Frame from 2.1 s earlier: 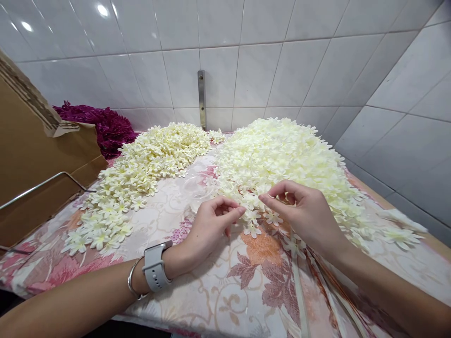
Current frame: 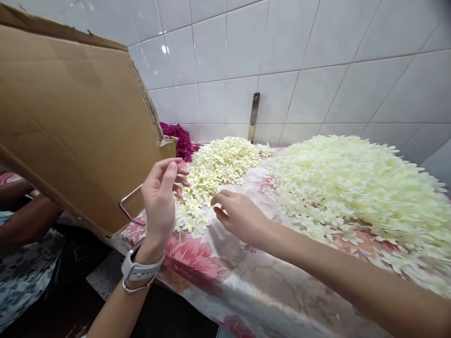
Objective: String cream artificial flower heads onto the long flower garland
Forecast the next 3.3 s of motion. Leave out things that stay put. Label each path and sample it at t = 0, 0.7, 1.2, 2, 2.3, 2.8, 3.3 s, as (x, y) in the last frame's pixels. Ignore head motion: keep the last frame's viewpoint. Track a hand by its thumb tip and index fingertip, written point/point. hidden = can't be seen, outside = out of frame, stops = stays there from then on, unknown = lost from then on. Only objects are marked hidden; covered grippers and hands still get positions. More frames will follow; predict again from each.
small cream flower head: hidden (235, 224) (242, 235) (321, 223) (328, 237) (363, 192) (368, 193)
left hand: (176, 163)/(183, 163) (241, 212)/(244, 209) (245, 220)/(248, 219) (312, 190)/(333, 213) (317, 202)/(346, 224) (387, 283)/(377, 289) (346, 242)/(348, 257)
right hand: (222, 209)/(217, 212) (266, 185)/(258, 191) (266, 193)/(265, 202) (333, 226)/(306, 214) (349, 242)/(314, 229) (364, 192)/(397, 217) (367, 187)/(379, 209)

